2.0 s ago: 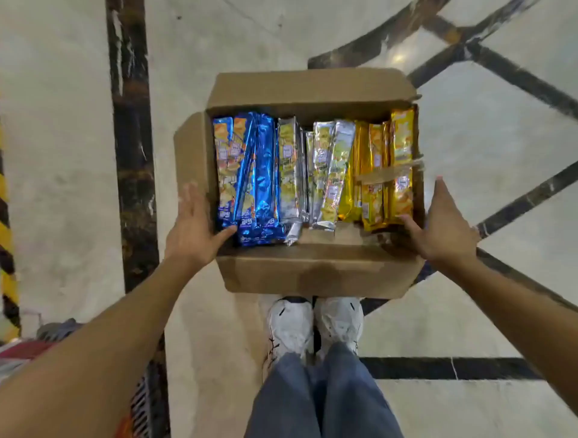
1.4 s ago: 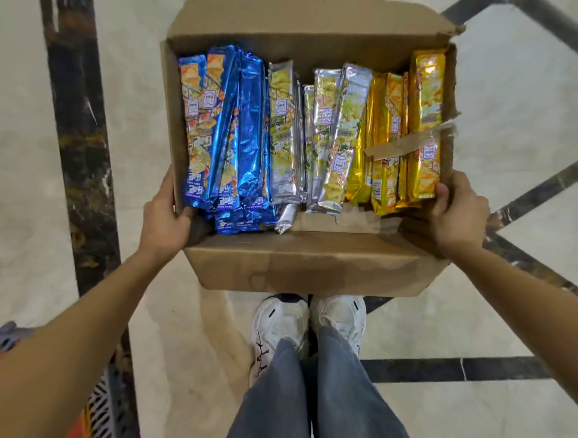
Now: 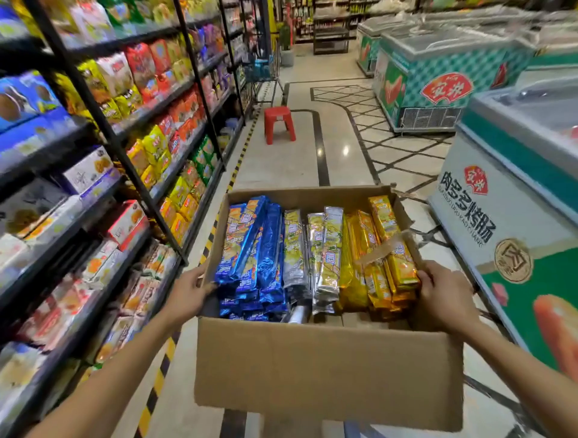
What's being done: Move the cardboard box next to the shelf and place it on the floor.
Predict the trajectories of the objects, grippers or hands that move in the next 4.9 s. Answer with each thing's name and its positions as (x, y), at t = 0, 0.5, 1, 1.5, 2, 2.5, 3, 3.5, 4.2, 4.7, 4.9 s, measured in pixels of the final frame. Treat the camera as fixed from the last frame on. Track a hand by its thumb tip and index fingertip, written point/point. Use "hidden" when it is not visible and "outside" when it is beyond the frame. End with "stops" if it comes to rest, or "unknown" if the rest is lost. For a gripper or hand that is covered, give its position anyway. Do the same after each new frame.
cardboard box of snacks: (318, 294) (289, 232) (277, 181) (271, 143) (266, 120) (255, 119) (257, 124) (258, 153) (258, 169) (252, 155) (253, 149)
left hand: (215, 285)/(225, 264) (211, 211)/(217, 197) (220, 161)/(224, 151) (225, 122)/(227, 117) (229, 97)/(231, 95) (221, 101)/(222, 100) (228, 109)/(231, 104) (233, 144)/(235, 142) (233, 162)/(233, 159) (238, 141)/(235, 139) (241, 117)/(238, 113)
right hand: (424, 273)/(418, 276) (364, 198)/(360, 201) (325, 149)/(321, 151) (308, 113)/(306, 116) (294, 96)/(292, 98) (273, 91)/(274, 97) (271, 103)/(275, 107) (271, 138)/(273, 140) (270, 156)/(273, 158) (261, 139)/(265, 138) (255, 116)/(259, 113)

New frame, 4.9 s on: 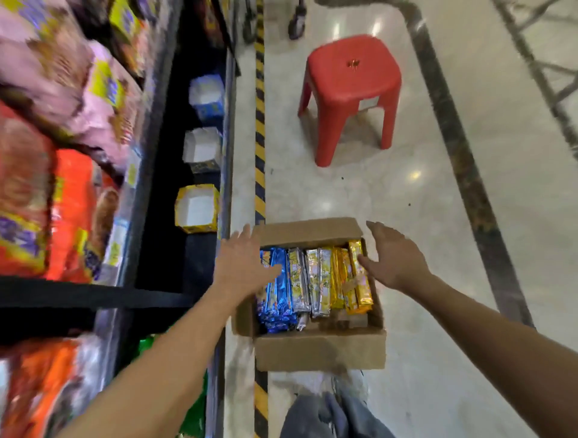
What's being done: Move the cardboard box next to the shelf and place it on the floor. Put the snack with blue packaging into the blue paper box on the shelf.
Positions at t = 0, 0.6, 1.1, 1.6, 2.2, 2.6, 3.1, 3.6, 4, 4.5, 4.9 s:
blue snack pack: (259, 253) (259, 253) (259, 253) (259, 253) (259, 253) (259, 253) (259, 253) (259, 253) (259, 253) (259, 253) (259, 330)
left hand: (285, 259)/(261, 215) outside outside outside outside (119, 90)/outside (238, 229)/(248, 294) (279, 268)/(291, 297) (276, 275)/(289, 297) (275, 277)/(287, 289) (277, 275)/(289, 288)
right hand: (356, 251)/(369, 215) outside outside outside outside (105, 29)/outside (211, 208)/(178, 250) (269, 269)/(253, 290) (271, 273)/(257, 288) (271, 272)/(261, 285) (274, 272)/(262, 284)

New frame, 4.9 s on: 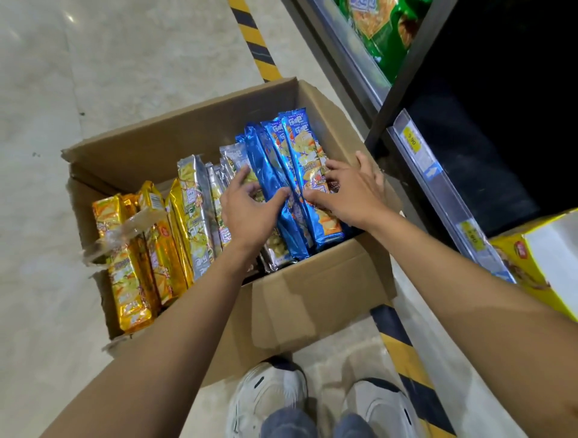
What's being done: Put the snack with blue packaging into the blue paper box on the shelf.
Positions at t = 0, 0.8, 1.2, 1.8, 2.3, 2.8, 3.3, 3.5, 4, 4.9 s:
blue snack pack: (274, 191) (571, 93) hidden hidden hidden hidden outside outside outside outside
blue snack pack: (312, 176) hidden hidden hidden outside outside outside outside outside outside
left hand: (292, 183)/(265, 180) (543, 66)/(560, 68) unknown
right hand: (301, 190)/(319, 171) outside unknown

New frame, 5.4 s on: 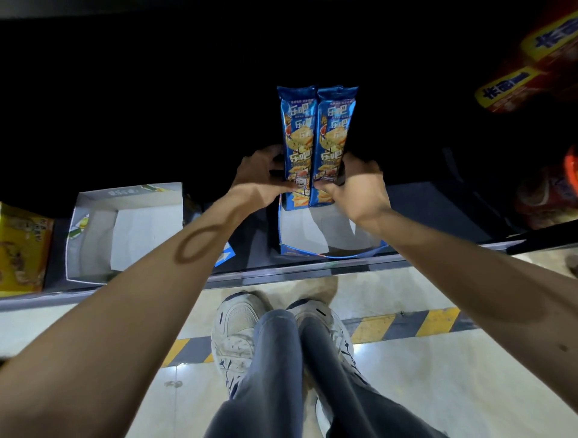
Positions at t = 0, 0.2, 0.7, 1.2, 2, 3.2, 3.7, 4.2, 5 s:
left hand: (298, 189)/(291, 151) (295, 194)/(289, 156) (298, 188)/(289, 164) (302, 188)/(277, 148) outside outside outside outside outside
right hand: (314, 179)/(335, 161) (313, 180)/(335, 166) (313, 180)/(333, 168) (319, 185)/(350, 165) outside outside outside outside outside

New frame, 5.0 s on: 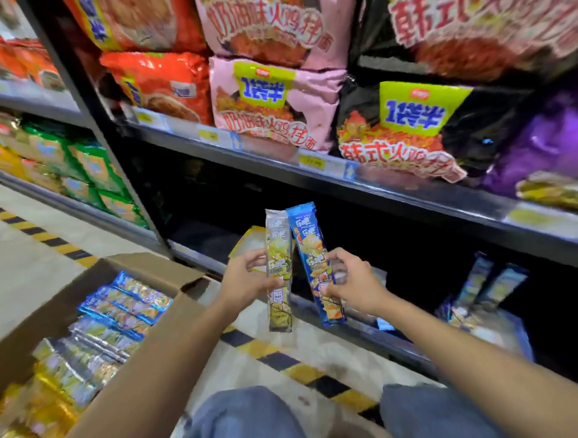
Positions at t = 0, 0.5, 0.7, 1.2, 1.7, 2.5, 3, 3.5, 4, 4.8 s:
blue snack pack: (316, 264) (403, 268) (401, 267) (402, 262) (406, 263) (409, 266) (406, 271) (408, 274) (430, 276) (547, 315)
silver snack pack: (279, 269) (348, 249) (346, 247) (340, 249) (336, 247) (336, 248) (332, 247) (334, 247) (342, 246) (342, 246)
left hand: (283, 285)/(274, 255) (351, 258)/(341, 240) (347, 257)/(341, 239) (336, 260)/(333, 246) (334, 259)/(333, 243) (334, 263)/(332, 245) (331, 265)/(328, 245) (331, 269)/(326, 253) (345, 268)/(333, 238) (479, 341)/(462, 295)
right hand: (321, 290)/(323, 261) (398, 286)/(404, 268) (395, 279)/(408, 259) (395, 277)/(406, 259) (400, 282)/(412, 263) (400, 288)/(412, 270) (397, 292)/(410, 273) (398, 295)/(408, 278) (414, 299)/(425, 281) (528, 337)/(544, 321)

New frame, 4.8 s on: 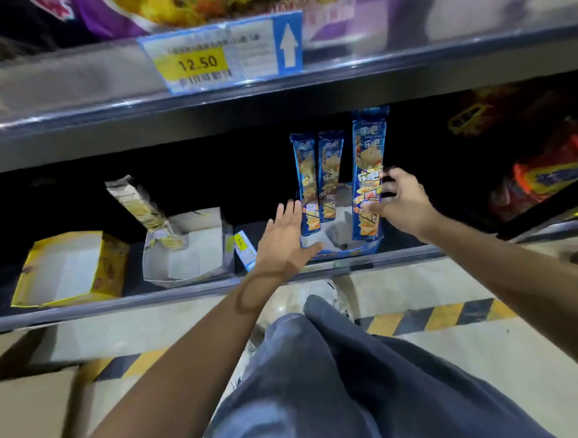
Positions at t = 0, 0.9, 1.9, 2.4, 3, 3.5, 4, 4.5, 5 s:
blue snack pack: (368, 174) (341, 185) (327, 186) (332, 185) (331, 184) (332, 184) (324, 183) (324, 183) hidden
left hand: (323, 237)/(294, 194) (328, 245)/(301, 206) (327, 243)/(302, 205) (326, 244)/(303, 205) (324, 241)/(300, 204) (318, 240)/(300, 203) (295, 237)/(273, 196) (14, 313)/outside outside
right hand: (360, 207)/(372, 179) (335, 210)/(350, 189) (333, 208)/(341, 196) (327, 210)/(339, 197) (324, 214)/(341, 200) (329, 218)/(350, 200) (314, 235)/(322, 197) (62, 297)/(67, 223) outside

